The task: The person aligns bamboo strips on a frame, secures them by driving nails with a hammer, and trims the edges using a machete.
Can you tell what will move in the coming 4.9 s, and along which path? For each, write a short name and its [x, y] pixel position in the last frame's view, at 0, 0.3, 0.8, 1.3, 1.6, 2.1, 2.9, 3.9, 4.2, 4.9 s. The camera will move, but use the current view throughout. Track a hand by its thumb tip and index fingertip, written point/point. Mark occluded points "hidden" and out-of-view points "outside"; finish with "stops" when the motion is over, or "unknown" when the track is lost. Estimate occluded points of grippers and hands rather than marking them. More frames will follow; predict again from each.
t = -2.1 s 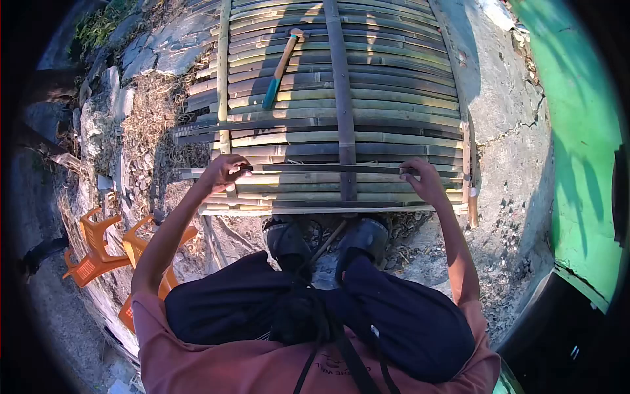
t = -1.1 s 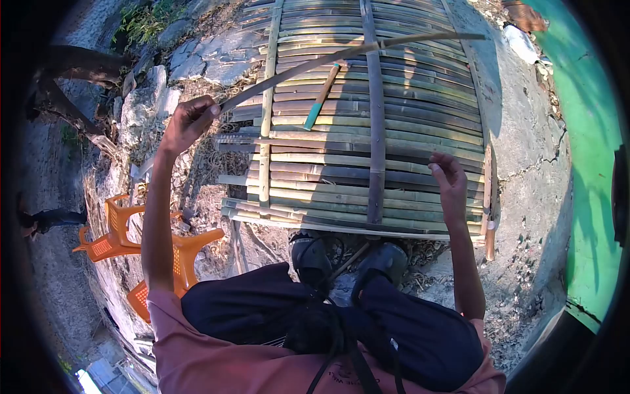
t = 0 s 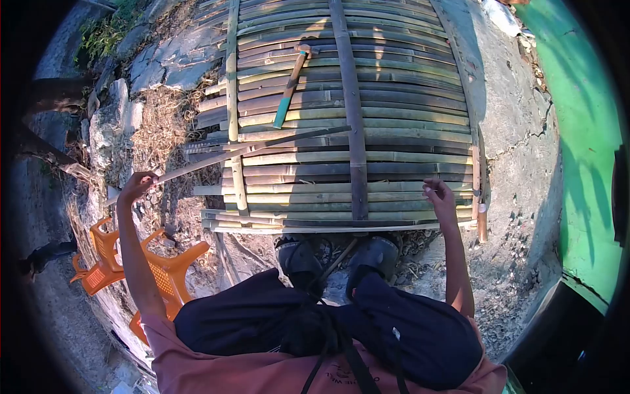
long thin dark bamboo strip: [254, 148] [124, 72] [165, 123] [206, 142] [218, 149] [227, 150] [239, 151] [237, 157] stops
hammer with teal grip: [291, 86] [291, 86] [291, 86] [291, 86] [291, 86] [291, 86] [291, 86] [291, 86] [291, 88] [350, 178]
left hand: [157, 177]/[158, 178] [147, 140]/[154, 137] [205, 119]/[204, 115] [220, 135]/[221, 134] [227, 143]/[228, 144] [227, 145]/[232, 146] [207, 152]/[200, 145] [208, 156]/[196, 154] stops
right hand: [428, 185]/[426, 178] [420, 172]/[418, 164] [353, 179]/[357, 153] [362, 176]/[363, 158] [355, 167]/[353, 151] [337, 148]/[332, 141] [340, 143]/[336, 144] [279, 81]/[292, 63] [285, 79]/[301, 62] [344, 167]/[340, 176]

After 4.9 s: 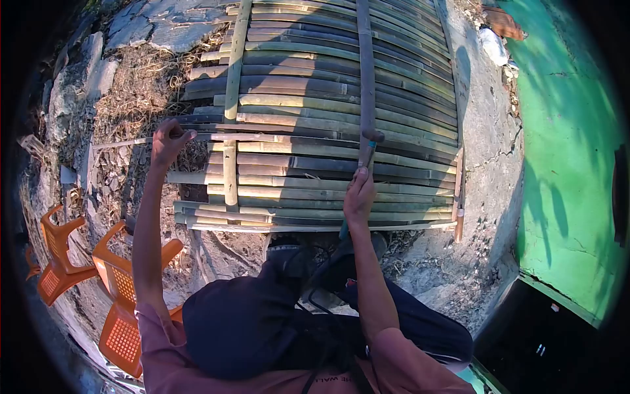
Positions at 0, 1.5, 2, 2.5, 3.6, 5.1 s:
long thin dark bamboo strip: [228, 137] [228, 135] [227, 137] [232, 136] [232, 136] [243, 132]
hammer with teal grip: [361, 177] [353, 182] [347, 174] [351, 180] [344, 179] [345, 184]
left hand: [193, 130]/[176, 132] [190, 134]/[184, 128] [192, 135]/[185, 129] [192, 138]/[188, 129] [190, 146]/[204, 130] [176, 137]/[178, 128]
right hand: [363, 166]/[353, 175] [354, 168]/[350, 176] [343, 162]/[340, 169] [350, 170]/[345, 177] [344, 170]/[342, 179] [347, 184]/[345, 188]

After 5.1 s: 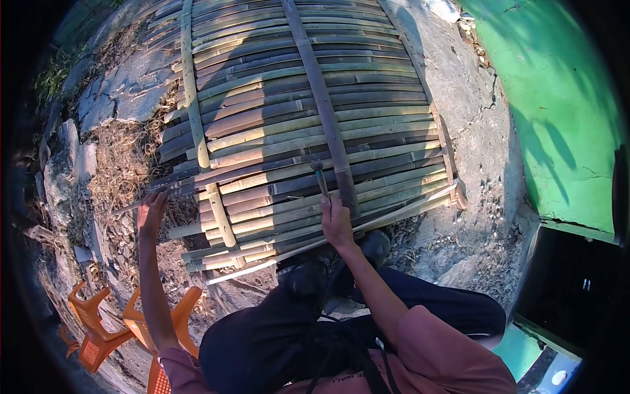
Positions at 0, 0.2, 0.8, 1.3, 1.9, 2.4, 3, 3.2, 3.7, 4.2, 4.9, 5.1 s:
long thin dark bamboo strip: [222, 175] [225, 174] [231, 174] [233, 172] [236, 171] [237, 170] [244, 172] [243, 172] [243, 174] stops
hammer with teal grip: [326, 195] [319, 197] [342, 197] [393, 178] [382, 186] [388, 181] [382, 148] [382, 149] [325, 145] [324, 175] [279, 207] [261, 207]
left hand: [164, 198]/[164, 189] [165, 199]/[165, 191] [166, 198]/[164, 190] [166, 196]/[164, 191] [167, 199]/[165, 188] [167, 196]/[165, 189] [166, 197]/[166, 188] [169, 197]/[167, 187] [102, 202]/[93, 212] [116, 206]/[116, 210] [118, 208]/[117, 208] [116, 214]/[111, 212]
right hand: [325, 196]/[326, 200] [318, 200]/[320, 205] [341, 194]/[338, 197] [391, 155]/[384, 160] [381, 168]/[374, 167] [383, 163]/[388, 164] [370, 145]/[382, 138] [371, 142]/[381, 139] [323, 145]/[327, 141] [324, 179]/[327, 172] [280, 214]/[280, 201] [259, 211]/[259, 199]

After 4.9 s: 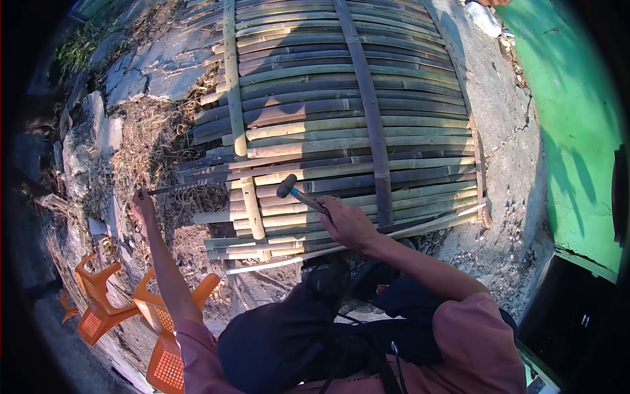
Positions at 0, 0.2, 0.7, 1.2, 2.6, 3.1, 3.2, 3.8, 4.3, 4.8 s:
long thin dark bamboo strip: [278, 168] [282, 167] [242, 180] stops
hammer with teal grip: [319, 207] [301, 205] [150, 172] [113, 192] [125, 188] [144, 189] [137, 190] [147, 187] [160, 186] [147, 142]
left hand: [141, 186]/[140, 186] [138, 192]/[133, 190] [239, 222]/[222, 217] [238, 221]/[225, 217] stops
right hand: [320, 214]/[321, 201] [299, 210]/[299, 197] [143, 177]/[148, 172] [110, 195]/[114, 195] [121, 190]/[125, 187] [138, 190]/[144, 185] [133, 190]/[139, 186] [141, 184]/[147, 177] [154, 179]/[161, 176] [156, 138]/[153, 134]

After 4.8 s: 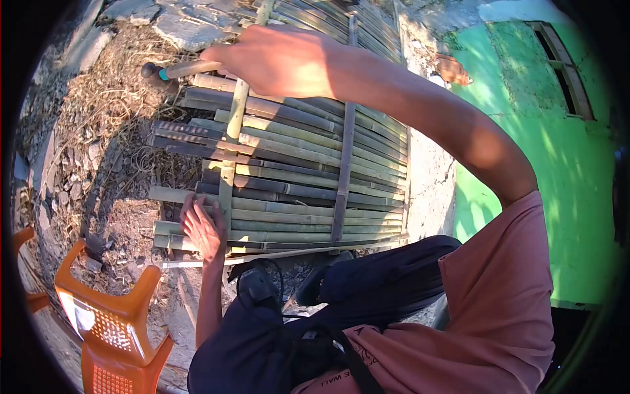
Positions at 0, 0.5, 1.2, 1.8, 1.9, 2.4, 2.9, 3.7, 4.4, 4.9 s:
long thin dark bamboo strip: [285, 169] [285, 169] [290, 171] [297, 174] [294, 171] [285, 175] [294, 175] [311, 174] [315, 168] [305, 167]
hammer with teal grip: [215, 65] [445, 191] [406, 244] [403, 218] [403, 217] [409, 213] [409, 218] [405, 214] [404, 213] [395, 216]
left hand: [214, 202]/[201, 195] [166, 130]/[146, 121] [171, 133]/[152, 127] [167, 130]/[153, 126] [161, 130]/[147, 125] [149, 130]/[137, 127] [159, 128]/[141, 128] [173, 128]/[156, 134] [174, 127]/[155, 128] [153, 126]/[142, 129]
right hand: [238, 69]/[225, 63] [446, 192]/[443, 186] [408, 241]/[405, 236] [404, 216]/[404, 210] [404, 215]/[405, 209] [408, 215]/[413, 208] [409, 217]/[413, 212] [405, 213]/[410, 206] [403, 213]/[409, 206] [394, 222]/[400, 209]

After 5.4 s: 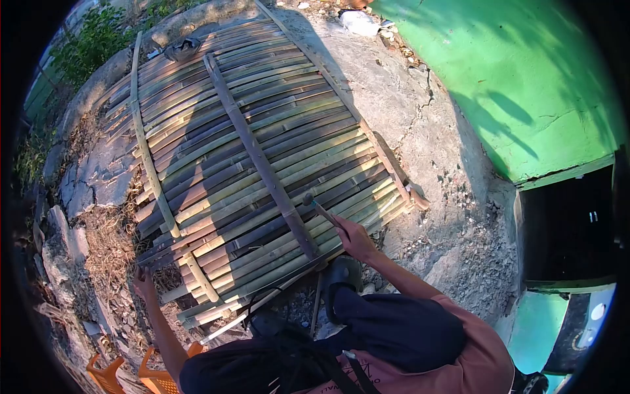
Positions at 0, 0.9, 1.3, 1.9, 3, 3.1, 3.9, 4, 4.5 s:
long thin dark bamboo strip: [254, 210] [190, 251] [190, 251] [190, 251] [259, 201] [261, 201] [268, 203] stops
hammer with teal grip: [335, 223] [144, 250] [129, 267] [130, 276] [356, 210] [365, 205] [388, 179] [391, 182] [386, 185]
left hand: [144, 264]/[137, 263] [198, 287]/[181, 286] [204, 285]/[192, 284] [203, 283]/[193, 282] [159, 261]/[151, 262] [163, 259]/[154, 258] [169, 260]/[158, 259] stops
right hand: [339, 228]/[334, 212] [147, 247]/[140, 248] [129, 263]/[132, 264] [136, 268]/[137, 265] [352, 212]/[351, 209] [362, 206]/[360, 203] [387, 175]/[390, 164] [389, 178]/[393, 166] [384, 181]/[386, 169]

